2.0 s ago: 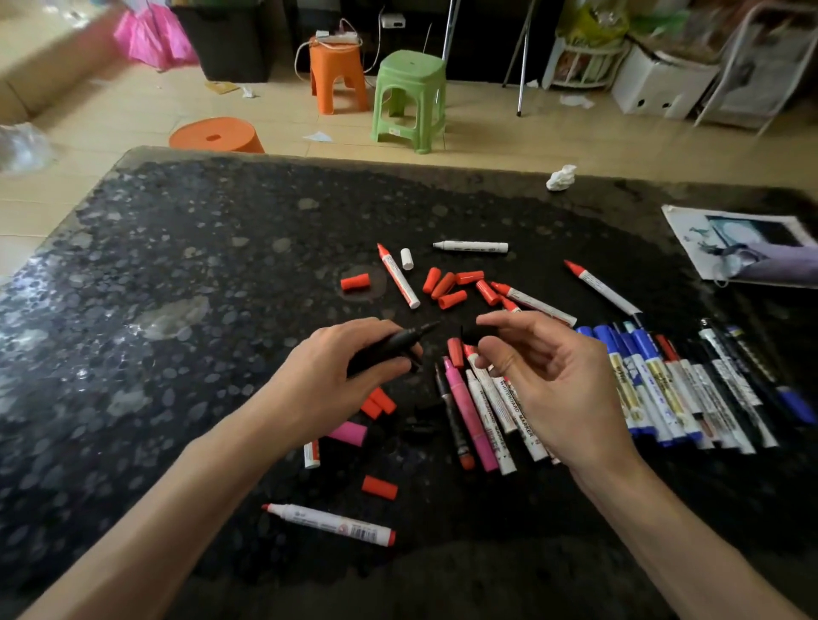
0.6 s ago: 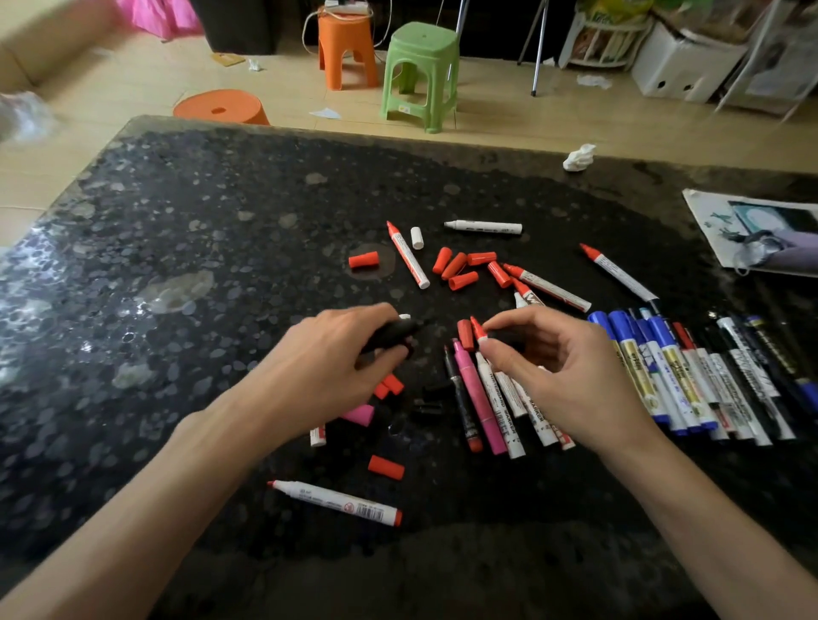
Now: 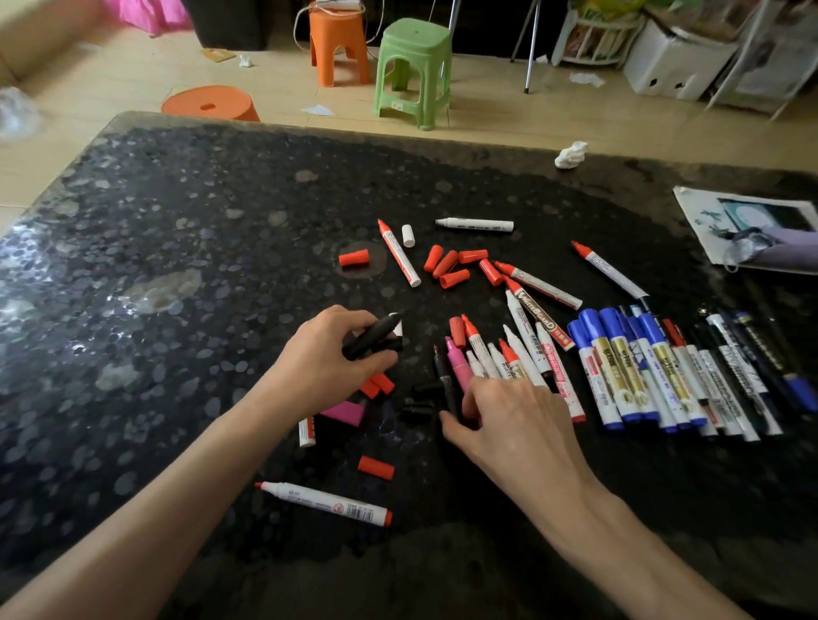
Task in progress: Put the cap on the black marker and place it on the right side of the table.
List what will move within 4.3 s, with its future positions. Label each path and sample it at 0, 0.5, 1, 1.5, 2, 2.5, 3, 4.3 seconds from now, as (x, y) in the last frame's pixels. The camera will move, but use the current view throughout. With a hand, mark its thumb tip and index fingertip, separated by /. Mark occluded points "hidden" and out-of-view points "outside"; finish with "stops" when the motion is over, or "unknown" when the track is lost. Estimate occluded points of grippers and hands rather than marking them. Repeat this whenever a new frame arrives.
all-black marker: (366, 340) (397, 334) (368, 306) (362, 303) (365, 308) (365, 307) (399, 316) (371, 302)
black marker with red end: (446, 386) (436, 375) (440, 311) (445, 320) (446, 340) (444, 341) (477, 336) (665, 377)
black marker cap: hidden hidden hidden (498, 309) (487, 331) (484, 331) (535, 302) (640, 327)
left hand: (394, 352)/(391, 341) (437, 345)/(431, 360) (427, 315)/(426, 336) (426, 337)/(419, 340) (434, 351)/(422, 358) (432, 345)/(415, 369) (424, 316)/(439, 334) (380, 304)/(395, 320)
right hand: (430, 404)/(455, 399) (427, 375)/(434, 394) (481, 349)/(493, 326) (498, 326)/(495, 292) (486, 344)/(480, 312) (487, 337)/(477, 314) (512, 312)/(493, 303) (479, 352)/(481, 340)

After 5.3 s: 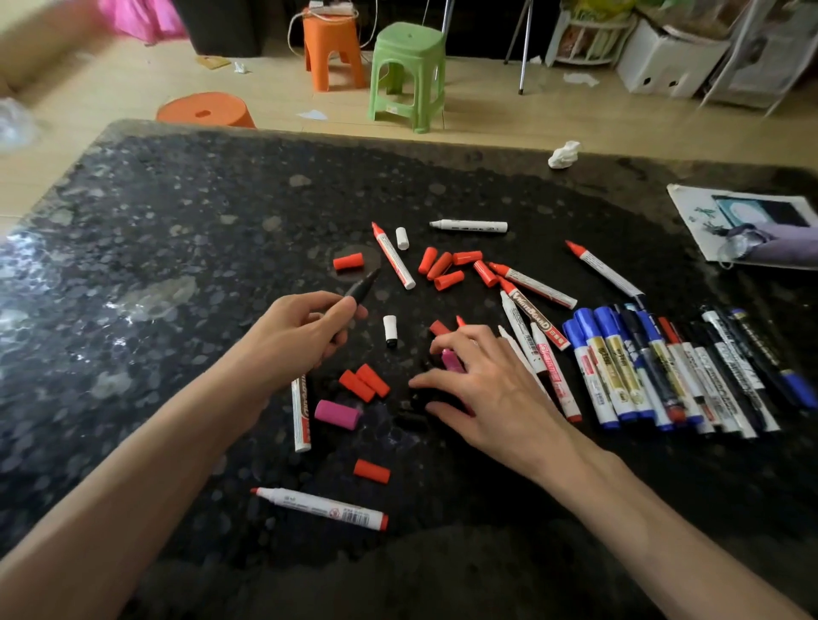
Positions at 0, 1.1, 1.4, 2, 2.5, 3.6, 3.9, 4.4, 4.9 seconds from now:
all-black marker: (351, 298) (370, 343) (378, 351) (379, 349) (364, 335) (359, 341) (366, 344) (377, 351) (371, 342)
black marker cap: (424, 398) (452, 335) (442, 344) (443, 346) (460, 343) (437, 334) (421, 342) (435, 351) (420, 415)
left hand: (351, 297)/(372, 317) (393, 353)/(415, 326) (400, 360)/(423, 341) (400, 359)/(420, 338) (378, 340)/(394, 319) (371, 350)/(390, 330) (379, 352)/(396, 333) (395, 356)/(412, 336) (365, 348)/(386, 329)
right hand: (431, 407)/(415, 376) (447, 351)/(441, 320) (443, 357)/(432, 329) (436, 361)/(432, 325) (448, 352)/(446, 331) (438, 346)/(430, 325) (429, 354)/(417, 329) (425, 364)/(419, 332) (400, 432)/(410, 412)

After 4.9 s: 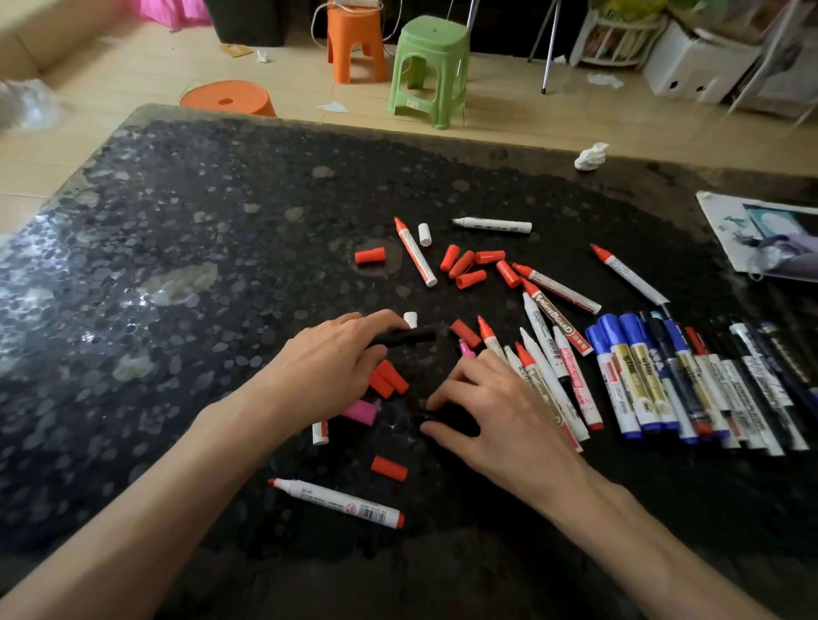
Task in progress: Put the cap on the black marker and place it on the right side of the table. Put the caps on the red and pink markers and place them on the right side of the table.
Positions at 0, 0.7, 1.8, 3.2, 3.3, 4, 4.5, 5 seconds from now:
all-black marker: (394, 337) (407, 360) (399, 321) hidden hidden hidden hidden hidden
black marker cap: (441, 414) (442, 402) (444, 397) (444, 397) (444, 397) (444, 397) (444, 397) hidden
red marker with white barrel: (629, 275) (629, 275) (629, 275) (459, 254) (425, 262) (409, 304) (434, 316) (427, 316)
red marker cap: (470, 279) (470, 279) (470, 279) hidden hidden (485, 274) (538, 302) (515, 323)
left hand: (387, 343)/(408, 326) (427, 359)/(421, 347) (416, 337)/(414, 321) (435, 297)/(435, 266) (415, 291)/(426, 273) (412, 306)/(425, 312) (444, 317)/(457, 306) (432, 316)/(447, 303)
right hand: (419, 430)/(430, 410) (432, 408)/(439, 393) (502, 342)/(494, 334) (463, 243)/(463, 238) (423, 261)/(422, 257) (480, 280)/(487, 275) (566, 293)/(553, 296) (532, 327)/(529, 311)

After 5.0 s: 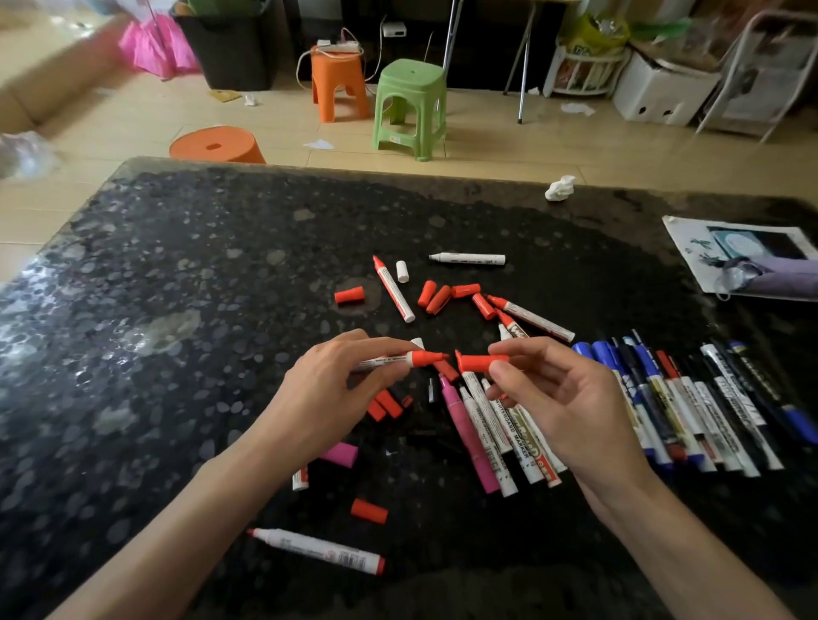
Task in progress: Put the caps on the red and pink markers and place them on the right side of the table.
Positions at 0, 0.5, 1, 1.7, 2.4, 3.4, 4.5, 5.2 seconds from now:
red marker with white barrel: (396, 360) (400, 369) (408, 373) (417, 395) (439, 390) (483, 396) (468, 404) (475, 409)
red marker cap: (482, 363) (477, 364) (486, 383) (467, 395) (486, 381) (526, 370) (516, 392) (521, 382)
left hand: (403, 359)/(418, 344) (408, 367)/(423, 354) (416, 371)/(433, 356) (439, 392)/(444, 384) (453, 385)/(460, 379) (442, 398)/(460, 427) (437, 402)/(444, 422) (458, 415)/(461, 446)
right hand: (497, 367)/(493, 351) (487, 374)/(486, 352) (467, 392)/(473, 380) (452, 407)/(448, 371) (464, 396)/(462, 374) (507, 379)/(495, 369) (500, 407)/(495, 379) (479, 405)/(476, 391)

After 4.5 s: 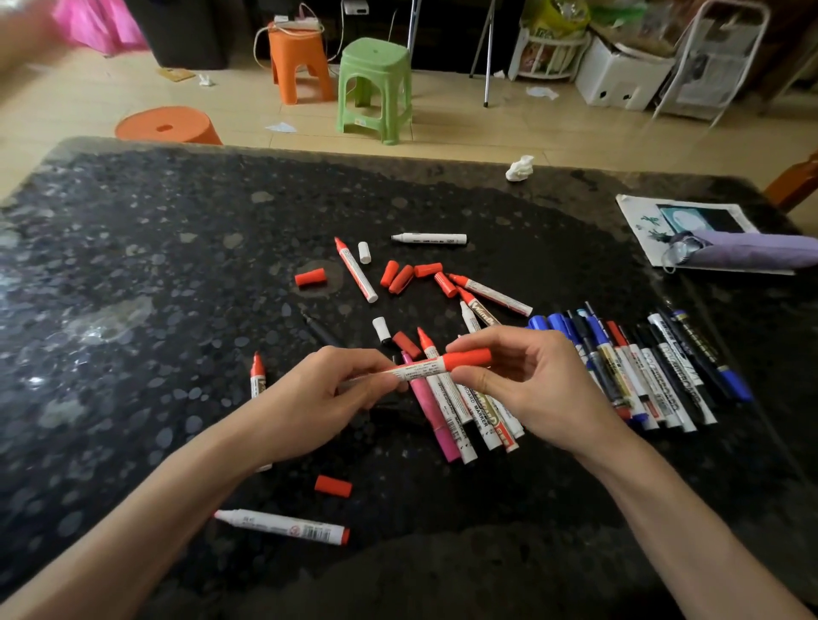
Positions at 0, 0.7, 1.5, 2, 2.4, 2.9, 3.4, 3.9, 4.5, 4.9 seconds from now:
red marker with white barrel: (417, 369) (424, 373) (345, 341) (321, 346) (317, 337) (312, 343) (352, 362) (463, 358) (680, 395) (662, 387)
red marker cap: (468, 359) (472, 349) (440, 343) (428, 329) (426, 341) (397, 350) (402, 363) (507, 328) (660, 343) (643, 338)
left hand: (395, 374)/(403, 394) (414, 385)/(416, 414) (325, 349)/(345, 350) (320, 350)/(322, 353) (305, 349)/(321, 336) (311, 351)/(328, 340) (341, 362)/(369, 356) (449, 377)/(442, 368) (472, 359)/(467, 336) (439, 353)/(445, 339)
right hand: (455, 376)/(450, 349) (434, 375)/(432, 362) (423, 336)/(420, 339) (415, 322)/(415, 311) (417, 343)/(419, 328) (410, 359)/(400, 333) (406, 371)/(401, 353) (467, 350)/(457, 340) (651, 366)/(677, 373) (638, 338)/(649, 338)

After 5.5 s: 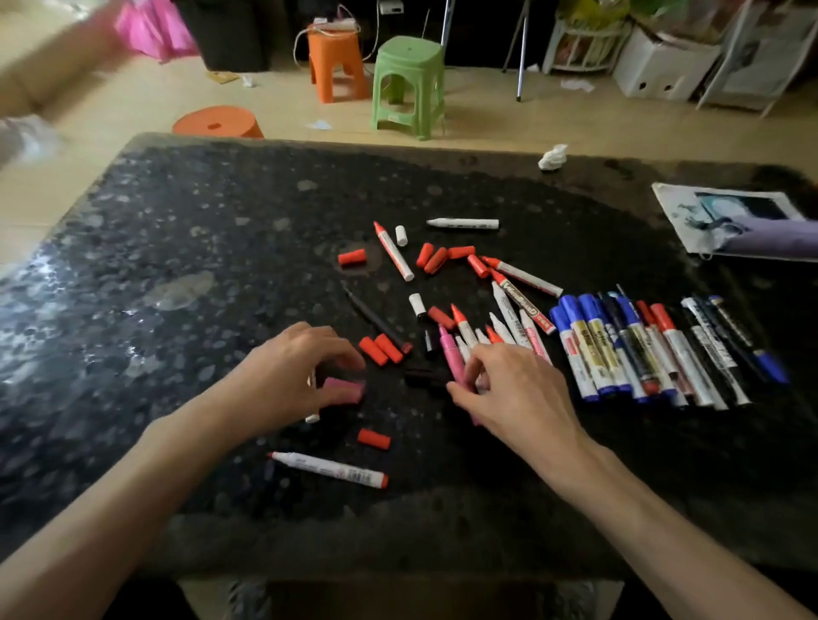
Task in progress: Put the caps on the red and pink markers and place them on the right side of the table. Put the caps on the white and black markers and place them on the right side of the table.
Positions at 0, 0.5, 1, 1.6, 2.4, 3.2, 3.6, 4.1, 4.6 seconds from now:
pink marker: (456, 364) (468, 360) (464, 326) (464, 334) (489, 351) (697, 347) (703, 349) (698, 351) (692, 352)
pink marker cap: (343, 390) (363, 368) (372, 304) (397, 328) (431, 334) (678, 302) (683, 311) (674, 306) (664, 302)
left hand: (361, 396)/(363, 372) (381, 382)/(380, 361) (367, 296)/(372, 301) (409, 332)/(411, 325) (446, 347)/(448, 332) (550, 343)/(555, 313) (545, 324)/(551, 297) (533, 306)/(540, 286) (388, 282)/(397, 265)
right hand: (445, 382)/(464, 378) (458, 381)/(483, 377) (499, 341)/(485, 323) (487, 342)/(474, 324) (474, 359)/(468, 341) (684, 332)/(690, 347) (693, 334)/(700, 339) (626, 309)/(633, 294) (439, 265)/(444, 255)

